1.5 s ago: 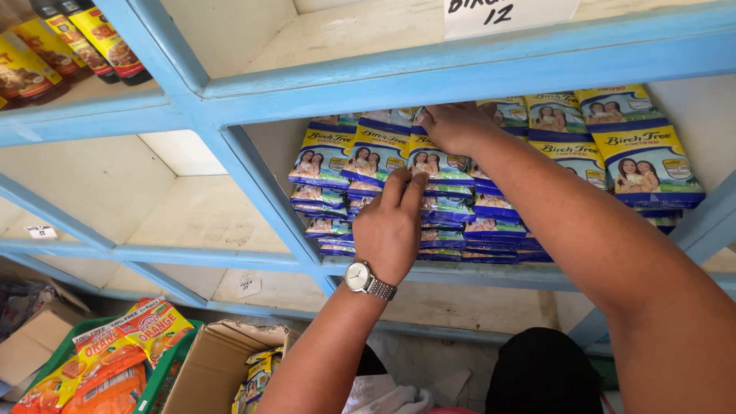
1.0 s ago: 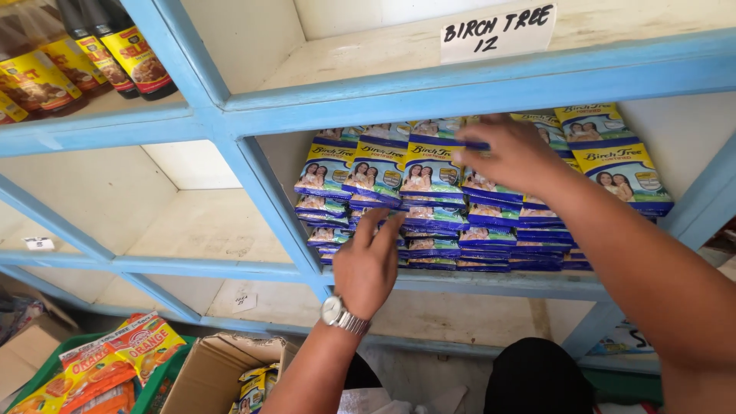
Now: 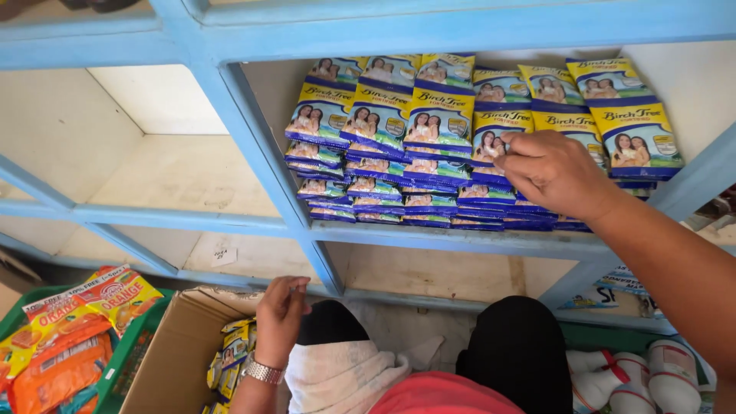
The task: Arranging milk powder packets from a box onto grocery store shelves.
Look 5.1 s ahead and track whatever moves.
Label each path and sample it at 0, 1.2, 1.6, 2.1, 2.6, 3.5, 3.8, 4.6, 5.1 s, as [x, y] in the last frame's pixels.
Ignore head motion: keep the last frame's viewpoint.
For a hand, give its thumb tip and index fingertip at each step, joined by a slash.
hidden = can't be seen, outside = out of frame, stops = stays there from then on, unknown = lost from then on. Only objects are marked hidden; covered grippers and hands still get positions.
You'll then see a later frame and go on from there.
yellow and blue Birch Tree twin sachet: hidden hidden hidden hidden [247, 393] [305, 294] [354, 269] [507, 146] [507, 90]
left hand: [303, 288]/[307, 281] [271, 397]/[275, 386] [264, 405]/[267, 380] [276, 400]/[277, 382] [228, 397]/[232, 382] [279, 347]/[275, 335] [332, 330]/[324, 303] [465, 215]/[474, 183] [486, 143]/[494, 110]
right hand: [502, 171]/[506, 168] [320, 387]/[313, 377] [312, 382]/[308, 372] [304, 381]/[302, 373] [297, 376]/[290, 369] [313, 272]/[303, 268] [371, 247]/[360, 233] [542, 105]/[533, 107] [536, 20]/[537, 32]

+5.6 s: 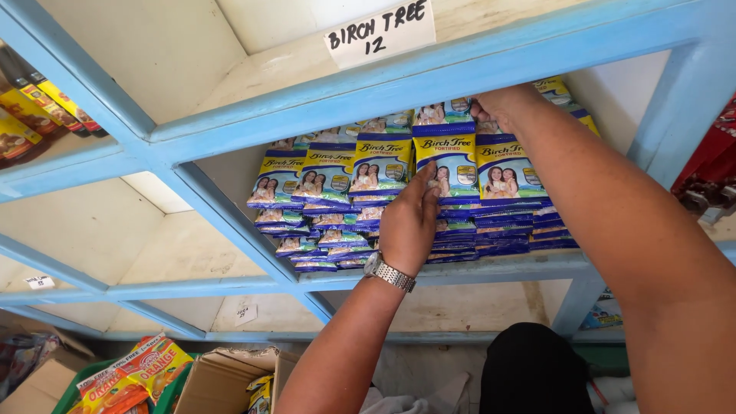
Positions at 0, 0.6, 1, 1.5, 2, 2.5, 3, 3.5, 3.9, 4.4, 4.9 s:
yellow and blue Birch Tree twin sachet: [445, 143] [437, 156] [409, 165] hidden hidden hidden hidden hidden hidden hidden hidden
left hand: [435, 190]/[432, 163] [434, 191]/[432, 167] [419, 211]/[425, 181] [218, 377]/[227, 360] outside outside outside outside outside outside outside
right hand: [459, 73]/[461, 86] [419, 117]/[420, 100] [406, 138]/[402, 113] unknown

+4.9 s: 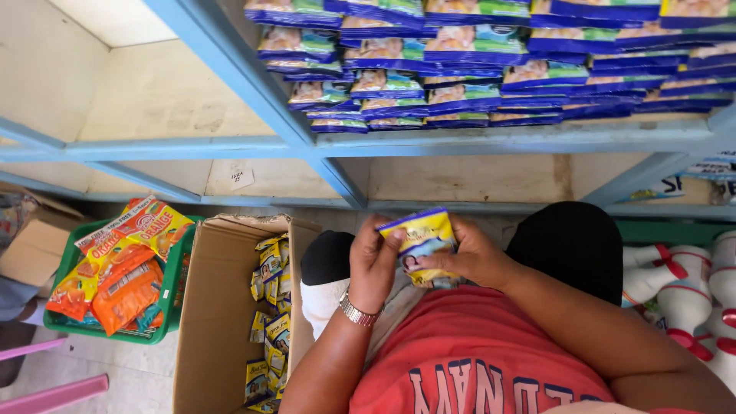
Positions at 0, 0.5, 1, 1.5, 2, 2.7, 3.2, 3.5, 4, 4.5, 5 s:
yellow and blue Birch Tree twin sachet: [423, 246] [433, 242] [448, 235] [519, 184] [619, 58] outside outside outside outside hidden hidden
left hand: [403, 234]/[399, 234] [389, 215]/[386, 221] [425, 226]/[420, 231] [481, 251]/[479, 224] [518, 174]/[515, 135] [699, 5]/outside [687, 16]/outside [678, 48]/outside [478, 181]/[500, 155] [262, 274]/[263, 264] [277, 330]/[277, 320]
right hand: [428, 255]/[420, 239] [464, 292]/[452, 280] [480, 273]/[469, 237] [559, 174]/[554, 168] [669, 33]/[665, 2] outside outside outside outside unknown

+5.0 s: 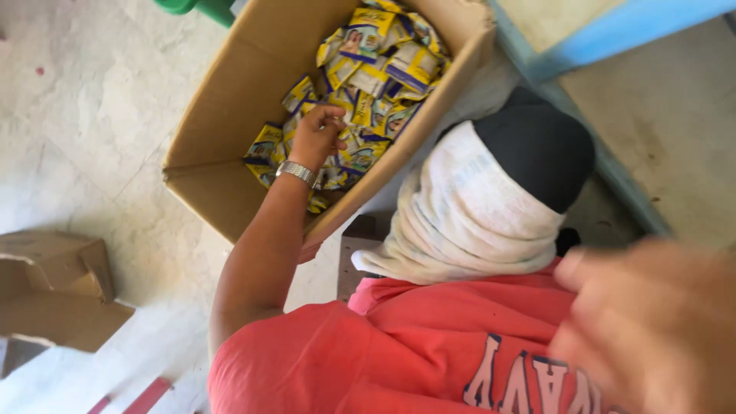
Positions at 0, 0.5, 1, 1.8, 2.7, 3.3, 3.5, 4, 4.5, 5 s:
yellow and blue Birch Tree twin sachet: hidden hidden [339, 125] [341, 91] [695, 284] [731, 315] outside [714, 351] [688, 257] outside
left hand: [337, 122]/[343, 111] [344, 133]/[348, 104] [370, 157]/[376, 141] [319, 95]/[318, 90] [542, 275]/[588, 265] [701, 329]/outside [707, 325]/outside [721, 327]/[723, 322] outside [651, 270]/[682, 255]
right hand: [552, 332]/[554, 312] [505, 216]/[514, 181] [503, 215]/[511, 180] [499, 196]/[506, 162] [709, 316]/outside [720, 324]/[714, 282] outside outside/[721, 334] [644, 297]/[645, 272] outside

